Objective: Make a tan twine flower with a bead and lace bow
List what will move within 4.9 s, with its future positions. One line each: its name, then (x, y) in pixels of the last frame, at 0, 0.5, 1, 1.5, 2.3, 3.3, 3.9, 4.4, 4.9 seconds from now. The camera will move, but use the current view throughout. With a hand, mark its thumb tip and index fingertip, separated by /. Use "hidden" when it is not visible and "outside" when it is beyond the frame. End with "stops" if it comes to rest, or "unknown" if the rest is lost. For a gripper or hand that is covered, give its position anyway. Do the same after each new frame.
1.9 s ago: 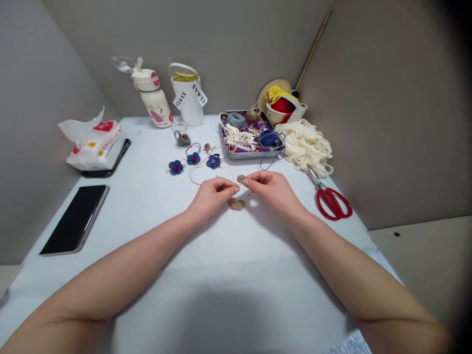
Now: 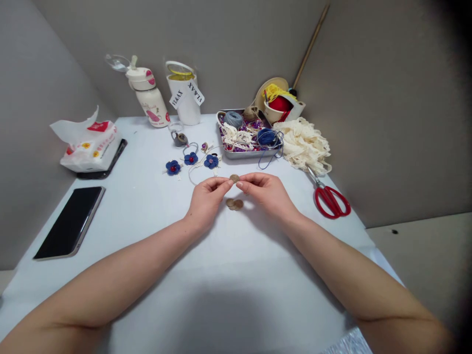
single tan twine coil with tail: (235, 179) (240, 178) (241, 187) (241, 183) (240, 178) (241, 187) (242, 191) (233, 178) (240, 178)
left hand: (235, 181)/(233, 184) (238, 185)/(236, 187) (239, 190)/(237, 193) unknown
right hand: (235, 184)/(236, 183) (241, 181)/(245, 187) (242, 189)/(246, 194) (238, 184)/(237, 182) (241, 180)/(245, 185) (243, 188)/(247, 193) (244, 192)/(246, 195) (235, 183)/(235, 183) (240, 179)/(245, 186)

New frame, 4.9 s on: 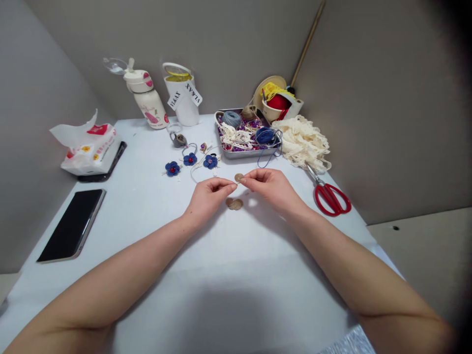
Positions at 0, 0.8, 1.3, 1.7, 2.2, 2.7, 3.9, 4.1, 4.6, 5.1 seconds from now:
single tan twine coil with tail: (239, 178) (241, 189) (241, 194) (232, 177) (239, 178) (240, 183) (235, 178) (239, 179) (237, 187) (234, 184)
left hand: (239, 186)/(237, 188) (239, 196)/(238, 201) (241, 198)/(239, 202) (234, 182)/(232, 185) (238, 187)/(236, 189) (239, 187)/(237, 190) (235, 184)/(234, 185) (234, 183)/(233, 172) (237, 188)/(237, 190) (235, 182)/(233, 183)
right hand: (239, 179)/(244, 185) (243, 192)/(247, 195) (243, 194)/(245, 198) (237, 181)/(236, 180) (240, 179)/(243, 183) (242, 184)/(245, 189) (237, 180)/(239, 184) (243, 180)/(244, 186) (243, 188)/(241, 193) (238, 187)/(238, 189)

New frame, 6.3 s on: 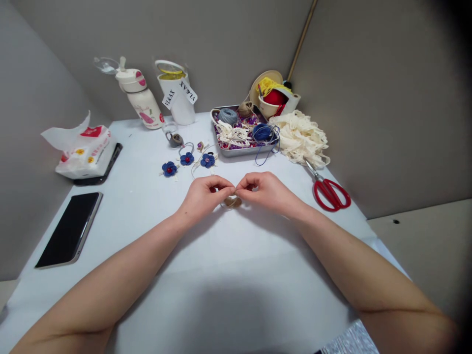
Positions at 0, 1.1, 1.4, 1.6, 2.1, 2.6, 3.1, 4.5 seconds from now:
single tan twine coil with tail: (235, 191) (224, 183) (224, 183) (224, 181) (215, 171) (215, 172) (219, 177) (225, 184)
red-handled scissors: (325, 189) (323, 190) (324, 212) (292, 240) (231, 219) (231, 209) (303, 187) (314, 194)
left hand: (235, 190)/(235, 192) (225, 179)/(225, 181) (226, 179)/(226, 181) (225, 179)/(226, 180) (215, 167)/(216, 168) (216, 168)/(217, 170) (220, 173)/(220, 175) (229, 180)/(225, 183)
right hand: (239, 193)/(237, 197) (328, 200)/(334, 204) (321, 221)/(322, 215) (284, 241)/(275, 229) (230, 205)/(235, 221) (227, 201)/(240, 217) (300, 189)/(310, 195) (267, 184)/(268, 189)

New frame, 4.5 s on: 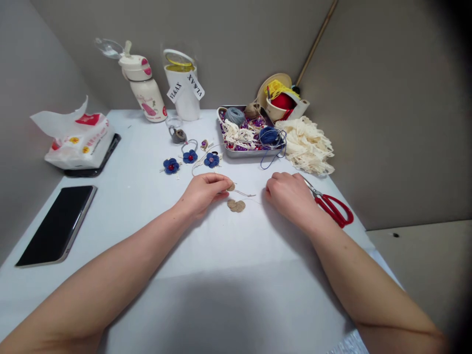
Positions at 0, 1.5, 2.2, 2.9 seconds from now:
single tan twine coil with tail: (231, 187) (236, 196) stops
left hand: (236, 183)/(231, 185) (242, 192)/(239, 194) stops
right hand: (271, 189)/(272, 194) (252, 188)/(248, 191) (250, 190)/(247, 194) (248, 192)/(245, 190)

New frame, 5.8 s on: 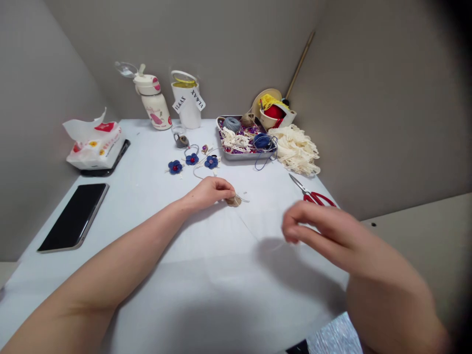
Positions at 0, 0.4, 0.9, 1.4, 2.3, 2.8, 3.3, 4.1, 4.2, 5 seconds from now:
single tan twine coil with tail: (231, 199) (232, 200) (232, 201) (232, 201) (230, 201) (230, 196) (231, 192) (234, 193) (234, 194) (238, 190)
cluster of tan twine coils: (235, 202) (235, 202) (235, 202) (235, 202) (235, 202) (235, 199) (236, 194) (236, 195) (237, 196) (243, 191)
sewing needle with white thread: hidden (249, 215) (249, 215) (252, 212) hidden hidden hidden (240, 192) (239, 192) hidden
left hand: (237, 196)/(236, 197) (235, 199)/(237, 202) (234, 200)/(235, 203) (235, 199)/(235, 202) (233, 196)/(233, 198) (233, 191)/(232, 192) (235, 187)/(233, 189) (235, 189)/(234, 191) (234, 190)/(233, 192) (238, 187)/(237, 189)

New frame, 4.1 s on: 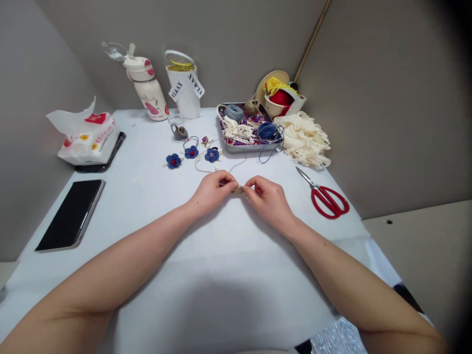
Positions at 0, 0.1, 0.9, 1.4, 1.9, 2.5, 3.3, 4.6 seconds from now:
single tan twine coil with tail: (236, 189) (236, 190) (241, 185) (247, 191) (239, 189) (238, 188) (242, 194) (243, 195)
cluster of tan twine coils: (239, 191) (239, 192) (247, 186) (250, 191) (242, 190) (241, 189) (246, 194) (246, 197)
sewing needle with white thread: (243, 188) (242, 188) hidden hidden (256, 192) (255, 198) (253, 186) (251, 189)
left hand: (237, 185)/(236, 187) (237, 185)/(236, 187) (241, 182)/(239, 185) (246, 189)/(243, 191) (242, 183)/(238, 186) (239, 183)/(238, 186) (245, 189)/(243, 191) (247, 190)/(245, 193)
right hand: (247, 189)/(246, 191) (247, 189)/(246, 191) (242, 191)/(246, 191) (247, 195)/(251, 198) (256, 192)/(260, 197) (256, 197)/(259, 202) (261, 184)/(255, 188) (257, 188)/(253, 191)

